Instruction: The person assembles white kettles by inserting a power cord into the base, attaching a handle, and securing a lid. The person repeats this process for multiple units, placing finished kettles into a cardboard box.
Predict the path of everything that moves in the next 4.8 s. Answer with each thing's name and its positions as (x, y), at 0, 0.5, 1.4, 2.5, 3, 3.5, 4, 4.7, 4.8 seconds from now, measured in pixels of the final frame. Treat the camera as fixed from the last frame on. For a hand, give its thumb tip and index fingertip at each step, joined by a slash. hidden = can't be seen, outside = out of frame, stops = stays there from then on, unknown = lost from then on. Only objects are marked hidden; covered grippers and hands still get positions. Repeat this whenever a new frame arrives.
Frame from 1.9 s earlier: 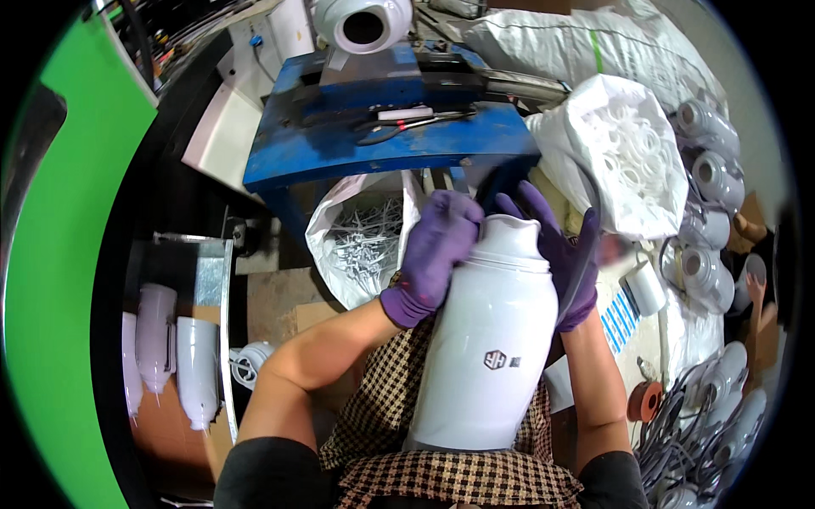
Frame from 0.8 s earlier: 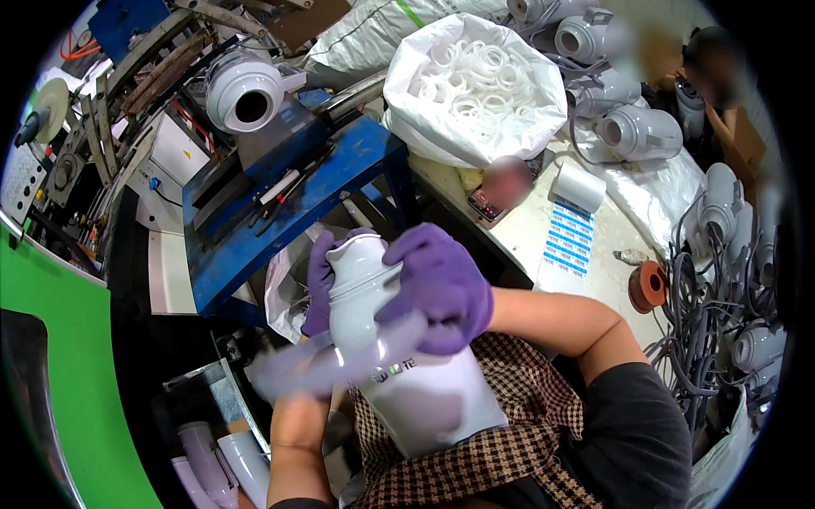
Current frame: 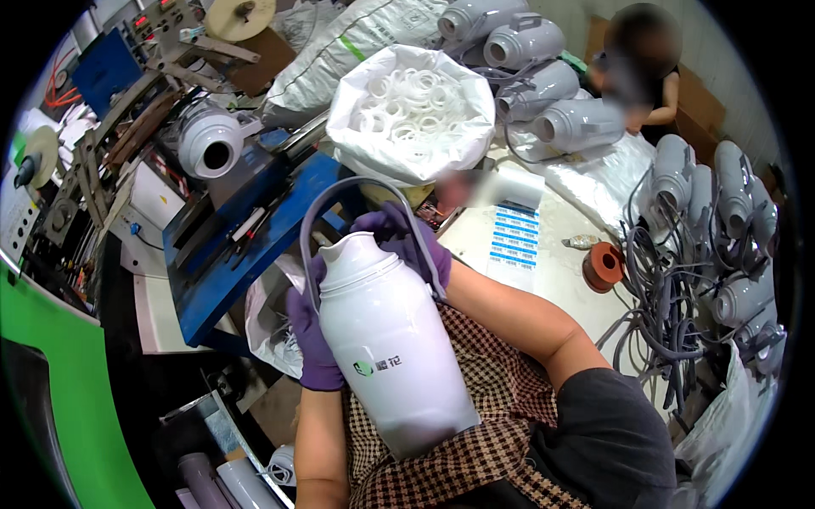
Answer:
white kettle body: (392, 346) (372, 348) (381, 355) (424, 316) (357, 390) (376, 380) (519, 249) (637, 169) (650, 160)
white kettle body: (283, 466) (283, 466) (283, 466) (283, 466) (283, 466) (283, 466) (283, 466) (307, 436) (306, 436)
gray arched handle: (357, 181) (315, 156) (301, 174) (474, 120) (314, 288) (402, 189) hidden hidden hidden
left hand: (310, 284)/(332, 260) (266, 281)/(306, 268) (300, 273)/(336, 259) (329, 421)/(330, 411) (381, 420)/(387, 402) (396, 412)/(403, 391) (378, 363)/(366, 336) (299, 449)/(283, 441) (296, 443)/(278, 441)
right hand: (388, 201)/(360, 221) (376, 243)/(360, 215) (363, 215)/(370, 247) (502, 212)/(493, 200) (394, 322)/(397, 313) (452, 247)/(413, 237) (599, 232)/(579, 225) (509, 266)/(494, 259) (421, 316)/(409, 310)

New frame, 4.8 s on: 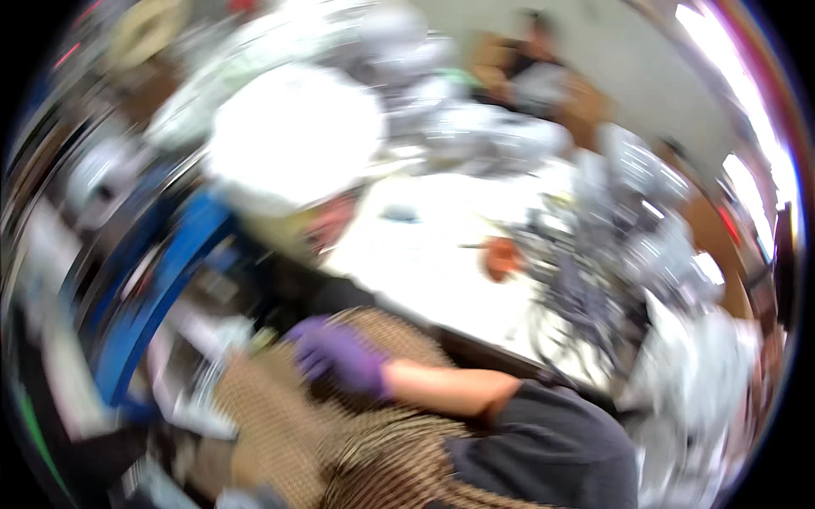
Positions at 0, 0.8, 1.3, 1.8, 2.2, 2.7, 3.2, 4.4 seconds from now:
white kettle body: (246, 493) (228, 485) (163, 430) (222, 502) (213, 506) (207, 490) (228, 452) (249, 407)
white sealing ring: hidden hidden hidden hidden (258, 316) (254, 457) (262, 455) hidden
left hand: (241, 504)/(224, 507) (286, 470)/(258, 463) (207, 440)/(159, 438) (273, 489)/(224, 490) (260, 476)/(213, 473) (268, 456)/(232, 440) (283, 450)/(251, 436) (339, 480)/(316, 462)
right hand: (309, 341)/(296, 338) (301, 485)/(288, 484) (296, 347)/(270, 329) (313, 148)/(314, 147) (275, 310)/(252, 301) (276, 463)/(265, 461) (298, 473)/(286, 472) (229, 322)/(218, 283)

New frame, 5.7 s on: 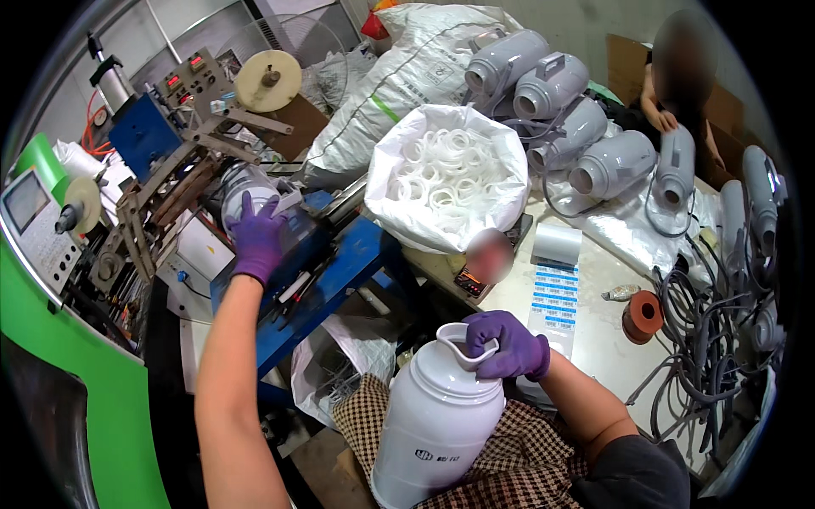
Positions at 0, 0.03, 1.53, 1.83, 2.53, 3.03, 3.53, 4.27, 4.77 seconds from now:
white kettle body: (436, 420) (436, 422) (371, 425) (393, 418) (405, 414) (395, 415) (423, 406) (412, 410) (400, 407)
white kettle body: (250, 197) (249, 197) (201, 280) stops
gray arched handle: hidden hidden hidden hidden (704, 269) (346, 243) (326, 290) (335, 285) (338, 276)
smartphone: (484, 265) (484, 265) (454, 202) (439, 222) stops
left hand: (270, 238)/(286, 216) (270, 237)/(286, 219) (325, 353)/(346, 325) (307, 352)/(332, 334) (360, 328)/(376, 327) (320, 336)/(356, 317) (339, 359)/(342, 339) (295, 366)/(344, 354) (310, 324)/(360, 330)
right hand: (476, 379)/(475, 357) (475, 379)/(472, 357) (472, 211)/(466, 217) (454, 230)/(437, 247) (692, 293)/(692, 281) (425, 263)/(400, 265) (423, 275)/(398, 285) (470, 279)/(399, 275) (398, 307)/(405, 335)

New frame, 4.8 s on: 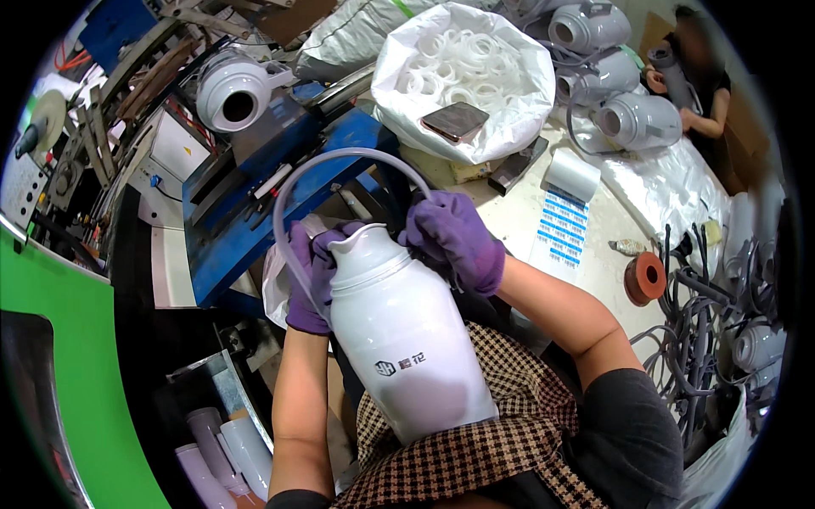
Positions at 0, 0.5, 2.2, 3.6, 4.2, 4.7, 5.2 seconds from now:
white kettle body: (407, 337) (409, 346) hidden (686, 196) stops
white kettle body: hidden hidden (352, 475) (258, 311) (328, 358) (341, 344) (321, 347)
white kettle body: (248, 456) (248, 456) (230, 447) (226, 414) stops
gray arched handle: (341, 153) (285, 349) hidden (619, 199) stops
white sealing ring: hidden hidden hidden hidden hidden (368, 337) (333, 363)
left hand: (291, 222)/(354, 231) (314, 225)/(358, 229) (253, 477)/(248, 482) (242, 336)/(172, 342) (333, 379)/(285, 356) (334, 372)/(291, 346) (353, 368)/(301, 327)
right hand: (410, 205)/(414, 241) (399, 300)/(403, 289) unknown

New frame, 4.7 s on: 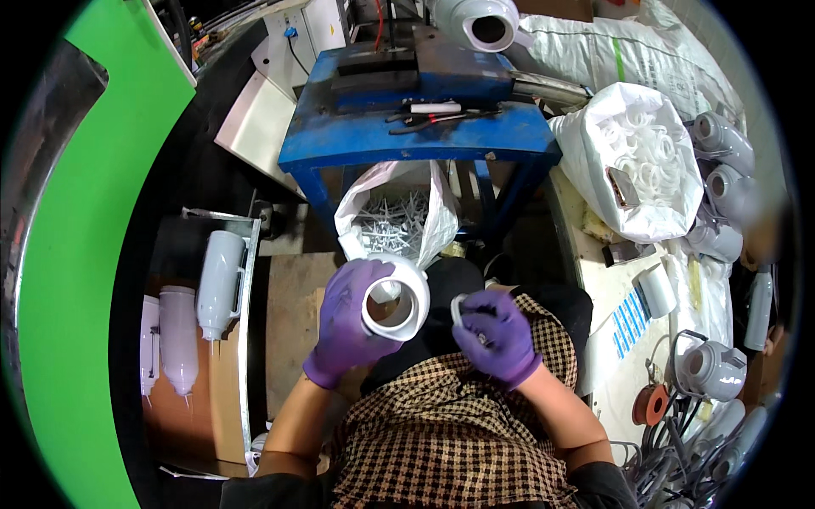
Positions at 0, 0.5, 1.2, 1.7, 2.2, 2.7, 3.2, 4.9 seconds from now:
white kettle body: (392, 293) (373, 284) (386, 279) (390, 278) (386, 279) (329, 275) (323, 291) (453, 293)
white sealing ring: (461, 310) (417, 314) hidden hidden hidden (300, 283) hidden hidden
left hand: (405, 322)/(388, 272) (432, 331)/(424, 261) (453, 341)/(462, 289) (458, 346)/(466, 296) (445, 334)/(472, 297) (334, 301)/(282, 245) (373, 399)/(334, 432) (440, 408)/(464, 401)
right hand: (460, 329)/(467, 324) (434, 324)/(422, 314) (435, 332)/(430, 326) (437, 344)/(434, 336) (438, 347)/(433, 326) (474, 340)/(474, 325) (407, 276)/(376, 247) (573, 256)/(569, 255)

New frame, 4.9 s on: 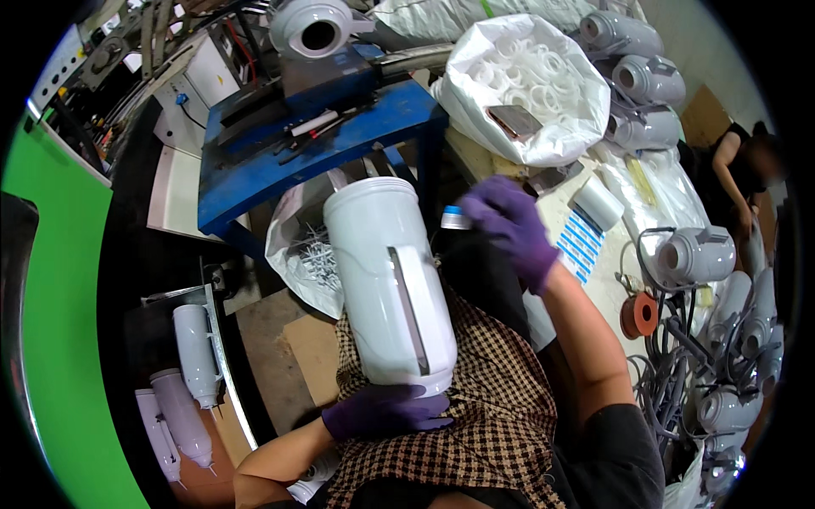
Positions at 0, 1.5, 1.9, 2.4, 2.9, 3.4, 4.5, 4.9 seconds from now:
white kettle body: (311, 25) (494, 353) (525, 319) (423, 299) (461, 305) (438, 300) (459, 294) (457, 296)
white kettle body: (390, 286) (302, 16) (307, 24) stops
gray arched handle: hidden hidden hidden hidden (464, 90) (412, 107) (459, 86) (438, 93)
left hand: (415, 397)/(438, 382) (342, 50)/(336, 10) (486, 206)/(527, 152) (393, 172)/(397, 169) (371, 165)/(434, 162) (327, 207)/(376, 185) (381, 138)/(453, 174) (394, 168)/(427, 176)
right hand: (473, 209)/(472, 211) (537, 337)/(553, 309) (542, 279)/(543, 215) (632, 344)/(634, 346) (555, 172)/(524, 157) (522, 170)/(493, 155) (542, 165)/(503, 149) (495, 162)/(473, 171)

